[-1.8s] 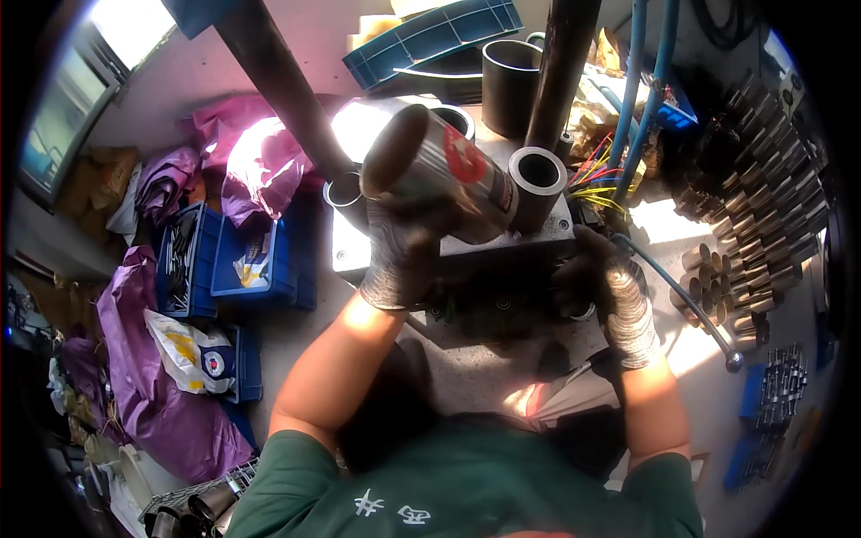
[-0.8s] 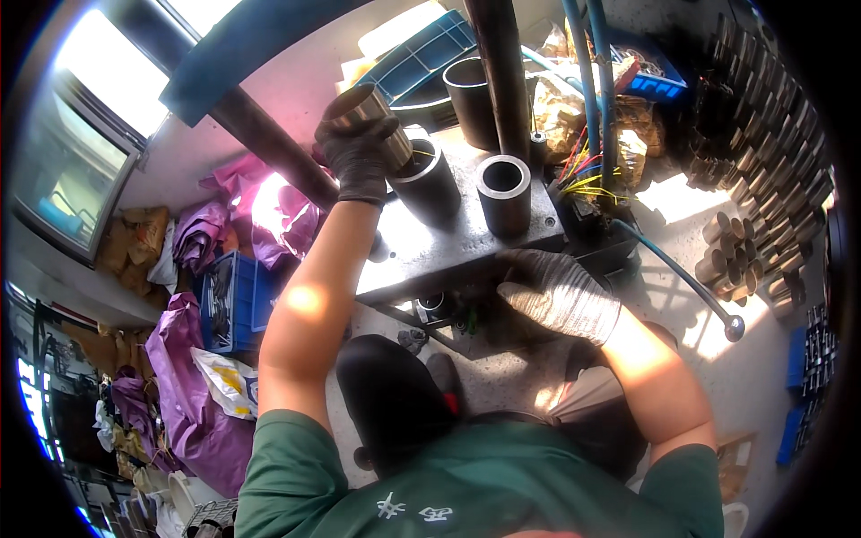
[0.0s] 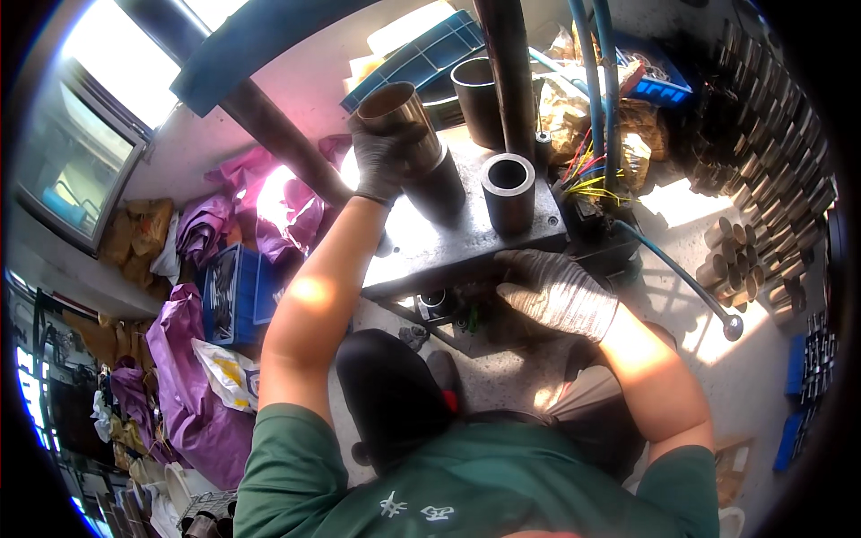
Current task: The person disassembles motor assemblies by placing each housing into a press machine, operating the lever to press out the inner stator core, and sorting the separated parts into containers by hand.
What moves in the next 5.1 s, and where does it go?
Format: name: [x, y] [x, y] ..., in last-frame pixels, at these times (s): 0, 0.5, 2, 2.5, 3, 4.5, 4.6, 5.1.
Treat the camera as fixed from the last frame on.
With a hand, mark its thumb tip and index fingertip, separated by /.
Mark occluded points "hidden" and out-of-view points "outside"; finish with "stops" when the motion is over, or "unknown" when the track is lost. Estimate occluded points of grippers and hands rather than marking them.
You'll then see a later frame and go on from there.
thick-walled steel pusher cylinder: [509, 192] [509, 192] [394, 65] [389, 57] [403, 66] hidden hidden hidden
small thin-walled steel tube: [353, 228] [353, 228] [353, 228] [353, 228] [353, 228] [340, 54] [340, 51] [359, 41]
blue press lever with ball knob: [679, 272] [679, 272] hidden hidden hidden [666, 257] [666, 257] [664, 274]
left hand: [428, 133]/[393, 97] [419, 142]/[385, 122] [416, 178]/[388, 161] [417, 175]/[392, 158] [416, 175]/[390, 159] [381, 63]/[343, 44] [379, 57]/[345, 40] [399, 47]/[362, 53]
right hand: [504, 295]/[497, 261] [530, 218]/[558, 170] [389, 75]/[429, 17] [376, 62]/[410, 17] [395, 85]/[425, 41] [675, 312]/[689, 263] [676, 312]/[689, 266] [677, 359]/[676, 336]

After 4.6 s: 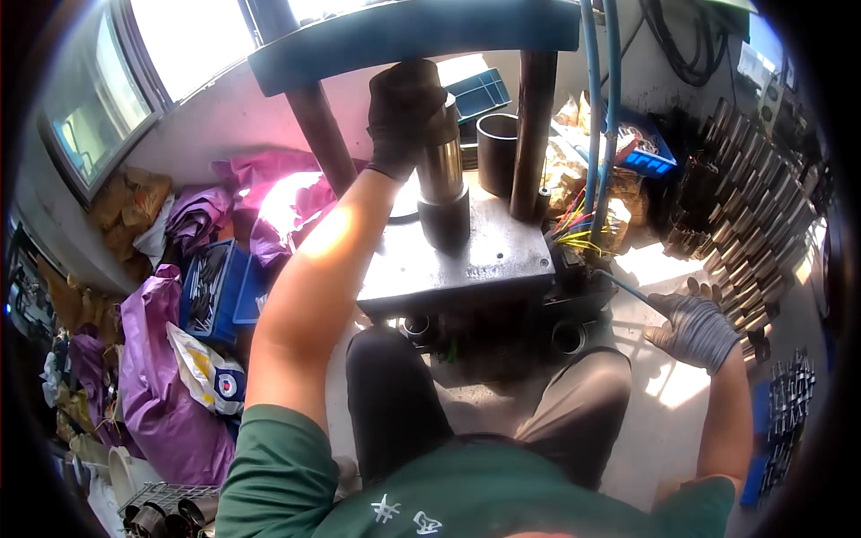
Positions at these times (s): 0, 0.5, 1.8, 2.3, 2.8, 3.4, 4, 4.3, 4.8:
small thin-walled steel tube: [414, 81] [419, 76] [422, 96] [424, 104] [429, 114] [439, 114] [451, 219] [379, 232] [381, 240]
blue press lever with ball knob: [639, 296] [635, 311] [630, 321] [631, 321] [629, 312] [644, 230] [647, 255] [607, 289] [607, 299]
left hand: [441, 95]/[413, 72] [449, 91]/[412, 87] [450, 108]/[420, 102] [450, 116]/[424, 107] [456, 130]/[421, 117] [456, 133]/[427, 107] [466, 246]/[437, 195] [401, 236]/[376, 209] [408, 232]/[388, 209]
right hand: [648, 334]/[659, 301] [648, 377]/[646, 361] [640, 381]/[652, 386] [636, 383]/[650, 389] [642, 371]/[650, 366] [646, 141]/[665, 118] [688, 196]/[692, 173] [640, 328]/[648, 302] [463, 206]/[491, 148]

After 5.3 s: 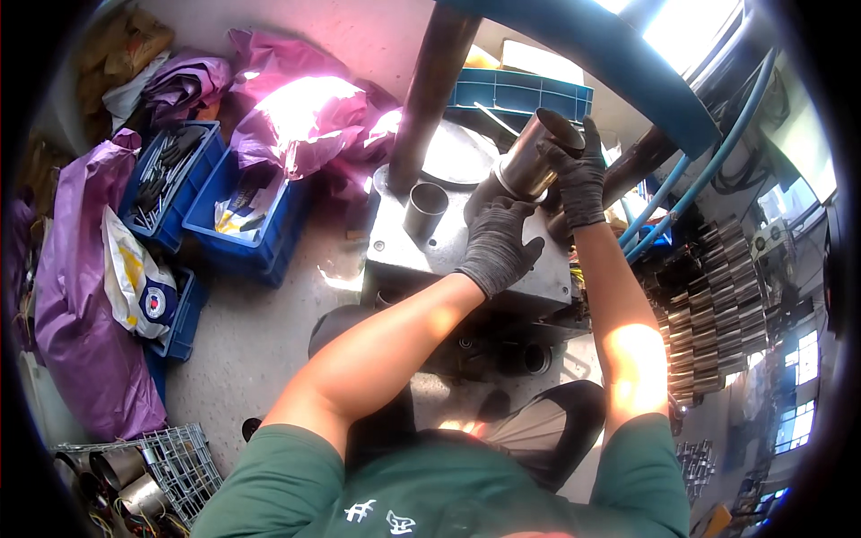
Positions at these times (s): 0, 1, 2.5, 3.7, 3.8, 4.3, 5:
shiny steel motor housing with red label: [540, 155] [571, 210] [557, 255] [556, 267] [563, 277] [578, 391] [577, 432]
left hand: [533, 241]/[532, 201] [562, 246]/[542, 219] [552, 258]/[540, 250] [537, 257]/[549, 265] [537, 265]/[540, 264] [507, 246]/[510, 228] [493, 270]/[495, 255]
right hand: [538, 146]/[577, 118] [600, 237]/[584, 211] [564, 292]/[554, 267] [595, 295]/[545, 276] [593, 312]/[555, 280] [580, 397]/[590, 387] [514, 473]/[504, 476]

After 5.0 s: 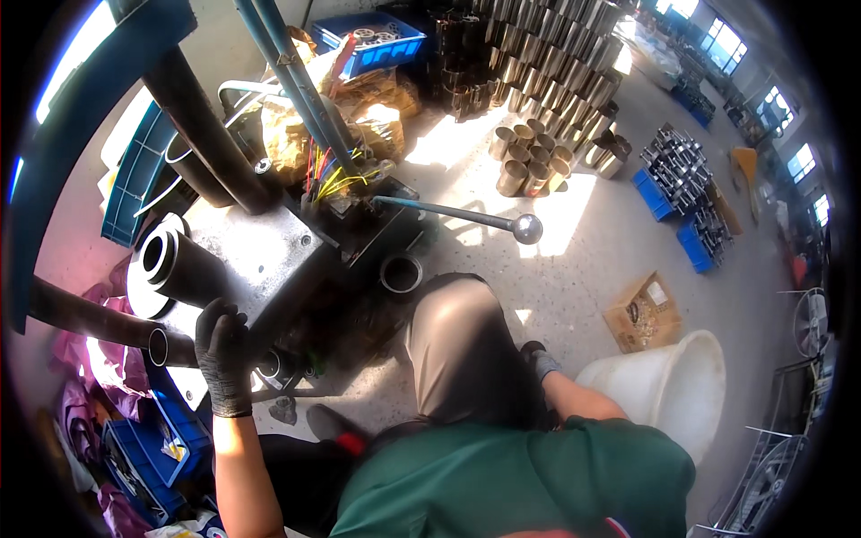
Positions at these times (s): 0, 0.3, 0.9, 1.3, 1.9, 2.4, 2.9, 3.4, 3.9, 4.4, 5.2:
shiny steel motor housing with red label: [530, 261] [547, 263] hidden hidden hidden hidden hidden hidden hidden hidden hidden
wide dark steel support sleeve: [188, 270] [188, 270] [188, 270] [189, 274] [233, 245] [272, 224] [233, 257] [220, 268] [201, 270] [182, 264] [179, 268]
thick-walled steel pusher cylinder: [157, 256] [157, 256] [157, 256] [156, 253] hidden hidden hidden [328, 224] [315, 199] [272, 219] [246, 238]
copper-wound stator core with wires: hidden hidden hidden hidden hidden [183, 302] [185, 370] [185, 370] [185, 370] [185, 370] [192, 343]
left hand: [235, 322]/[229, 307] [214, 314]/[211, 299] [193, 312]/[190, 298] [181, 306]/[183, 302] [190, 282]/[191, 280] [211, 279]/[191, 265] [223, 312]/[206, 292] [256, 253]/[233, 227] [215, 245]/[197, 236] [159, 277]/[141, 274] [219, 349]/[213, 336]
right hand: [529, 341]/[527, 347] [546, 267]/[542, 270] [415, 277]/[410, 269] [185, 286]/[160, 261] [215, 251]/[213, 192] [259, 206]/[271, 172] [242, 215]/[242, 221] [324, 189]/[323, 197] [312, 181]/[320, 151] [274, 208]/[254, 168] [259, 236]/[224, 224]

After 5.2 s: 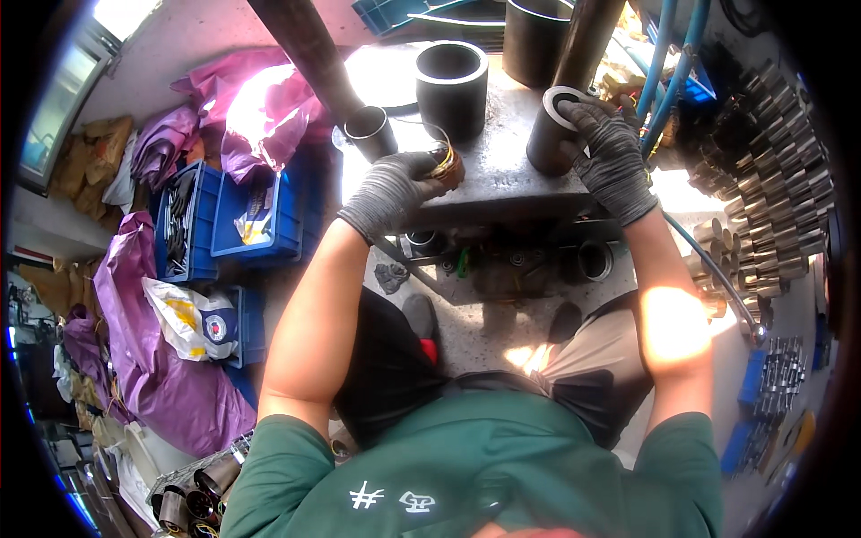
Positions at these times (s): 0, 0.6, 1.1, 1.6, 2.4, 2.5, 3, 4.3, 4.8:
copper-wound stator core with wires: [441, 164] [499, 165] [522, 175] [526, 172] [571, 243] [593, 257] [749, 442] hidden hidden
left hand: [442, 190]/[439, 173] [498, 202]/[500, 168] [487, 174]/[511, 154] [509, 189]/[511, 150] [535, 236]/[561, 192] [517, 228]/[547, 186] [514, 255]/[547, 233] [353, 188]/[356, 173] [321, 408]/[323, 409]
right hand: [574, 141]/[563, 104] [548, 202]/[536, 165] [557, 209]/[552, 165] [559, 210]/[562, 166] [586, 238]/[569, 225] [601, 259]/[599, 243] [750, 443]/[752, 449] [738, 365]/[741, 356] [597, 233]/[588, 220]

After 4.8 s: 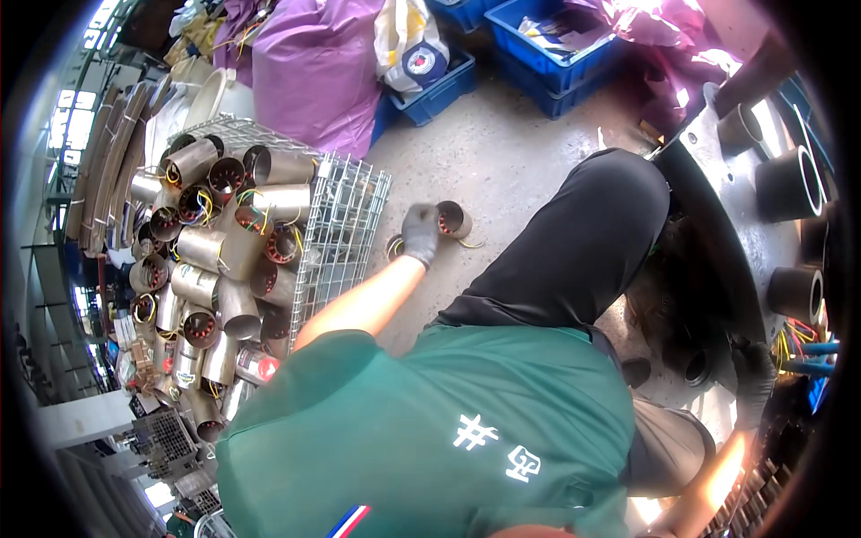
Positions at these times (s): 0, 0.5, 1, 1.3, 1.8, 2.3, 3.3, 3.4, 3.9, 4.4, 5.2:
dull labelled motor housing with wires: [398, 249] [407, 252] [409, 250] [399, 191] [814, 217] [788, 320] [790, 325] [791, 328] [788, 331] [826, 294] hidden
left hand: [435, 209]/[434, 211] [417, 263]/[382, 258] [415, 248]/[390, 234] [405, 199]/[373, 186] [773, 169]/[760, 125] [795, 263]/[784, 279] [789, 272]/[786, 263] [792, 268]/[787, 265] [763, 305]/[775, 303] [788, 257]/[805, 242] [770, 303]/[773, 287]
right hand: [734, 361]/[741, 347] [720, 354]/[724, 338] [715, 360]/[728, 327] [728, 354]/[738, 325] [788, 316]/[787, 288] [780, 329]/[782, 301] [793, 352]/[779, 313] [792, 356]/[781, 316] [794, 369]/[786, 329] unknown

